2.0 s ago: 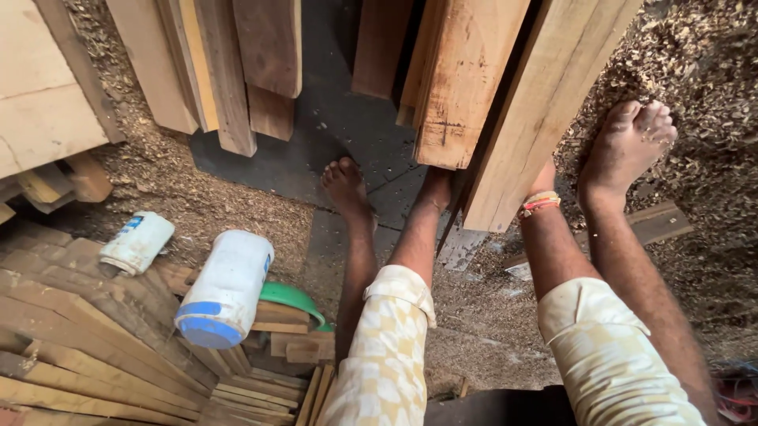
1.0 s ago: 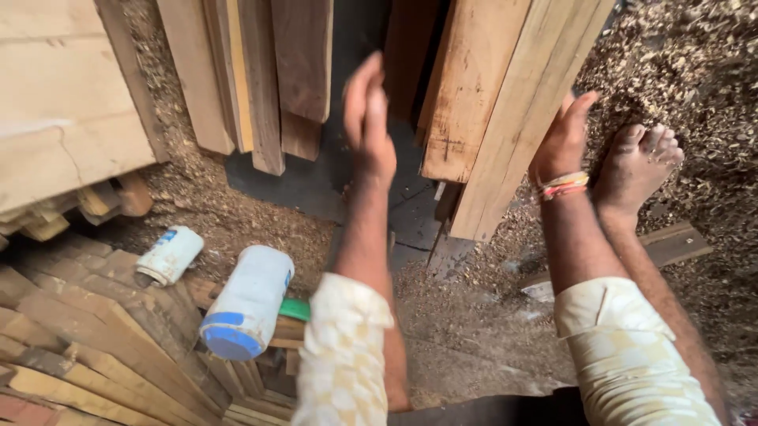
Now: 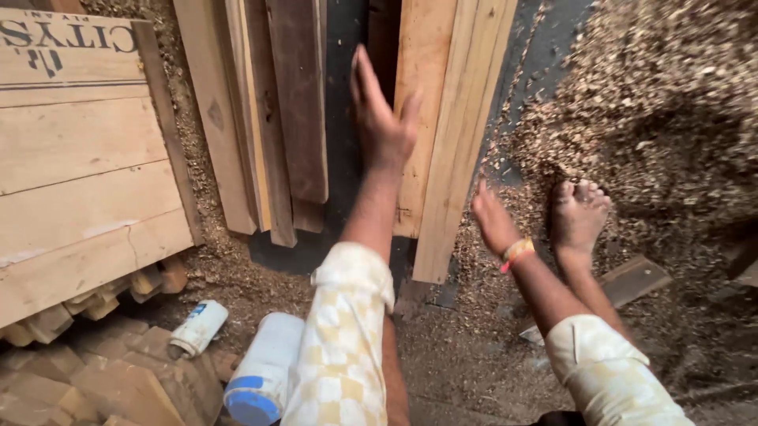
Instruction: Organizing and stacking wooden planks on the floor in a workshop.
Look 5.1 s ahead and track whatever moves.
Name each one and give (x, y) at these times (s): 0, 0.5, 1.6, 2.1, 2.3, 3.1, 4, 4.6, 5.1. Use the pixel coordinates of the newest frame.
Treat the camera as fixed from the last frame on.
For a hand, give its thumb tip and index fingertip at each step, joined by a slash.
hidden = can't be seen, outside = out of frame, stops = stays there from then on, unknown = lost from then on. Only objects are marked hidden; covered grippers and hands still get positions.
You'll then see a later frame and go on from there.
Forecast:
short brown plank: (616, 288) (616, 288) (616, 288) (616, 288) (616, 288) (616, 288) (611, 301) (693, 312) (702, 271)
left hand: (424, 91)/(362, 52) (415, 396)/(389, 365) (385, 421)/(378, 415) outside/(453, 424) (571, 395)/(573, 384) outside (602, 319)/(572, 285) (688, 322)/(630, 289) (716, 397)/(700, 376)
right hand: (480, 197)/(486, 179) (563, 195)/(563, 190) (567, 386)/(589, 350) (644, 415)/(658, 396) outside/(672, 416) outside outside outside outside

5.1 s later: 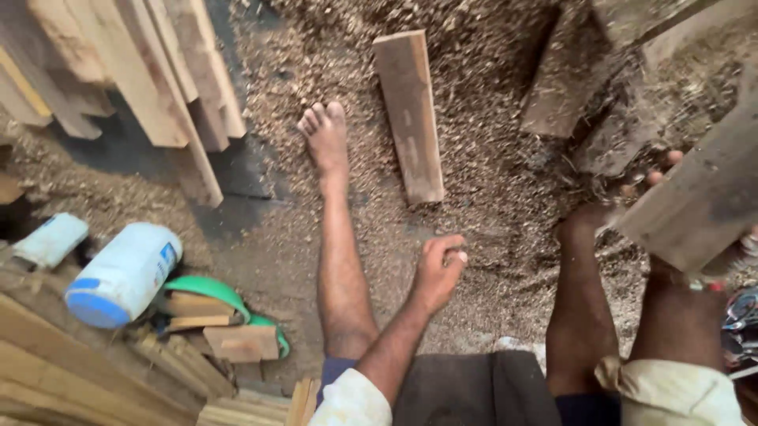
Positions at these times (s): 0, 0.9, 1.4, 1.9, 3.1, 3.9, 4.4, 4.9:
grey-brown plank: (705, 189) (388, 87) (393, 95) (391, 79) stops
streaked wooden plank: outside outside (582, 99) (560, 156) (380, 102) hidden hidden hidden
pale yellow plank: hidden hidden hidden hidden (719, 50) (358, 90) (347, 82) (351, 87)
tan wooden plank: hidden hidden hidden hidden hidden (667, 63) (667, 63) (746, 133)
left hand: (461, 254)/(457, 238) (432, 143)/(365, 116) (422, 146)/(371, 118) (455, 263)/(448, 235) (451, 249)/(434, 214) (408, 166)/(348, 128) (357, 114)/(318, 101) (448, 248)/(444, 224)
right hand: (668, 183)/outside (466, 174)/(507, 151) (524, 146)/(615, 120) (523, 280)/(535, 219) (645, 41)/outside (400, 225)/(435, 201) (659, 73)/outside (673, 202)/outside

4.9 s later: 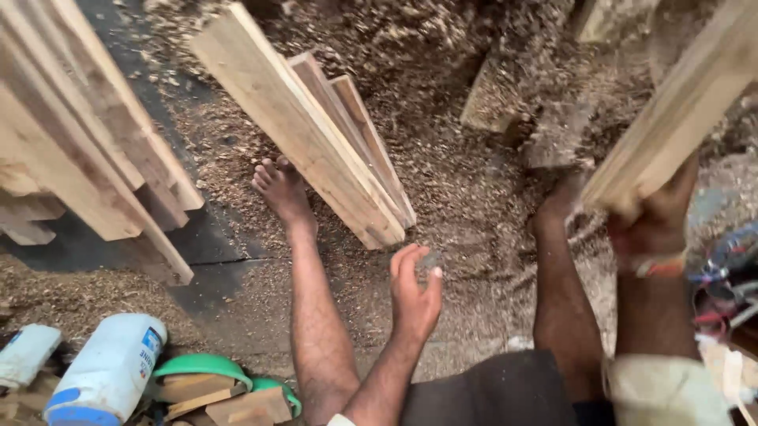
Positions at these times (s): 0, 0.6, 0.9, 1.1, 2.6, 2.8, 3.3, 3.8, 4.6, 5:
pale yellow plank: (296, 128) (296, 128) (296, 128) (296, 128) (351, 98) (378, 132) (35, 292) outside hidden hidden
tan wooden plank: (675, 106) (301, 152) (304, 176) (294, 164) (413, 186) (445, 221) (188, 380) outside (64, 319) (68, 323)
left hand: (432, 272)/(422, 248) (358, 218)/(311, 202) (330, 217)/(306, 200) (341, 206)/(311, 189) (400, 222)/(360, 183) (423, 272)/(368, 225) outside/(161, 377) outside/(59, 412) (72, 308)/(90, 281) (56, 319)/(86, 286)
right hand: (631, 181)/(706, 148) (361, 244)/(387, 218) (368, 227)/(384, 202) (350, 209)/(376, 162) (435, 187)/(416, 176) (492, 225)/(472, 212) (366, 304)/(354, 283) (119, 344)/(159, 326) (7, 313)/(43, 293) (14, 315)/(49, 281)

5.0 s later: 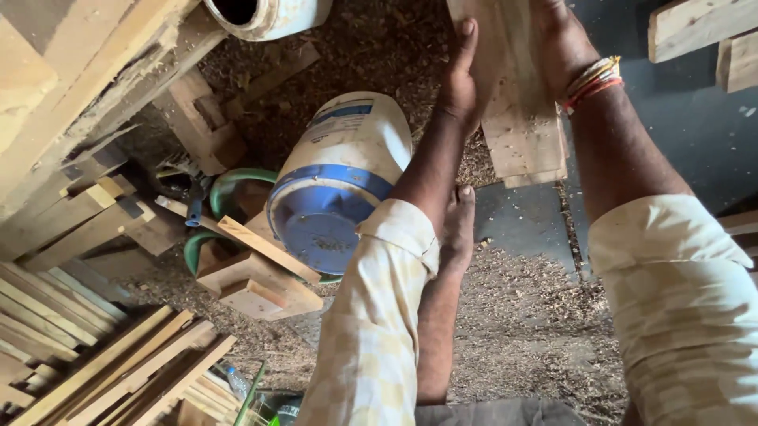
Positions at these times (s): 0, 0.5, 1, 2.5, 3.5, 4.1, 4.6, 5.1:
tan wooden plank: (515, 83) outside stops
left hand: (471, 28)/(467, 15) (450, 120)/(451, 124) (627, 308)/(621, 288) outside outside outside outside outside
right hand: outside (560, 194)/(586, 167) (746, 387)/(733, 378) outside outside outside (755, 391)/outside outside

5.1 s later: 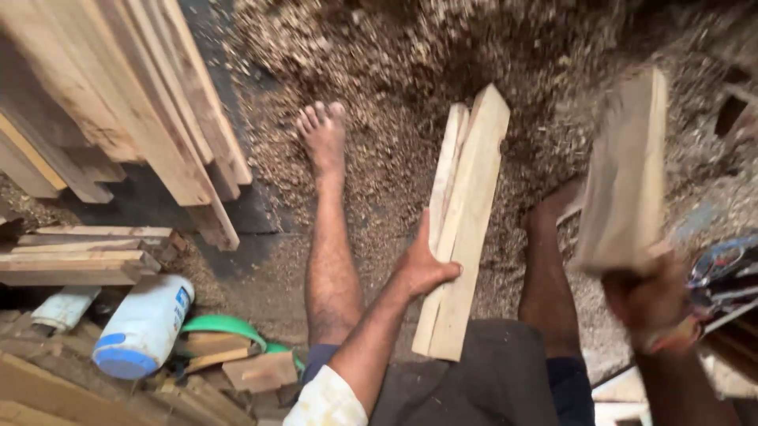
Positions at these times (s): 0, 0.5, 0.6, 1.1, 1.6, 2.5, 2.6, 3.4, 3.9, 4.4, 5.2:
narrow pale plank: (445, 183) (406, 185) (402, 181) (410, 231) hidden hidden hidden hidden hidden hidden hidden
notched pale plank: (468, 225) (427, 234) (424, 223) (433, 263) (450, 377) (388, 374) (358, 390) (166, 269) (138, 267) hidden hidden
short grey-tan plank: (624, 172) (447, 209) (443, 205) (456, 245) (395, 305) (293, 313) (261, 321) (157, 219) (59, 245) (59, 245) hidden
left hand: (456, 272)/(417, 211) (424, 241)/(393, 214) (427, 239)/(390, 210) (435, 293)/(418, 256) (386, 338)/(392, 322) (327, 338)/(337, 322) (294, 359)/(301, 337) (116, 279)/(121, 272) (206, 284)/(203, 298) (395, 236)/(386, 214) (668, 109)/(658, 93)
right hand: (651, 249)/(622, 206) (423, 280)/(459, 246) (419, 279)/(456, 246) (461, 298)/(451, 277) (414, 337)/(418, 302) (335, 331)/(341, 312) (310, 344)/(314, 318) (113, 267)/(95, 253) (289, 267)/(293, 245) (422, 286)/(422, 273) (489, 250)/(483, 243)

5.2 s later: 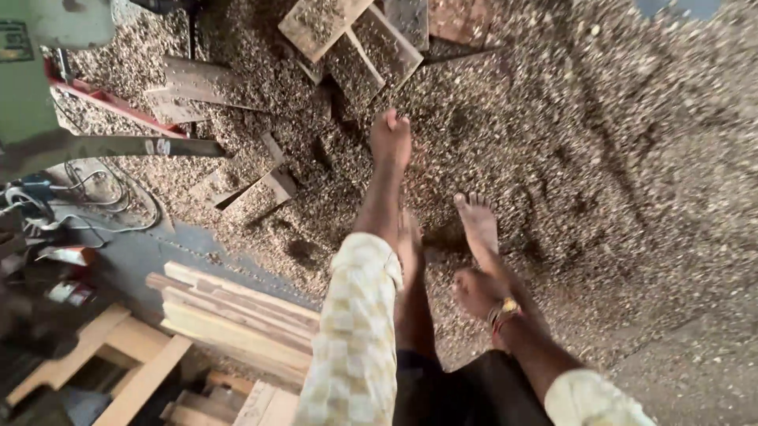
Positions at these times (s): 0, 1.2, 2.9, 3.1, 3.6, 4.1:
wide grey plank: hidden (495, 128) (548, 133) stops
dark reddish plank: hidden (377, 140) (401, 82) (409, 82) (414, 107) (531, 135)
light wooden plank: (326, 18) (326, 18) (326, 18) (326, 18) (400, 49) (420, 84)
left hand: (402, 124)/(396, 120) (366, 189)/(358, 189) (394, 100)/(408, 77) (404, 103)/(409, 71) (422, 27)/(401, 5) (451, 159)/(425, 115)
right hand: (457, 286)/(460, 280) (559, 196)/(574, 181) (470, 86)/(480, 88) (459, 124)/(475, 117) (419, 143)/(438, 95) (479, 186)/(531, 176)

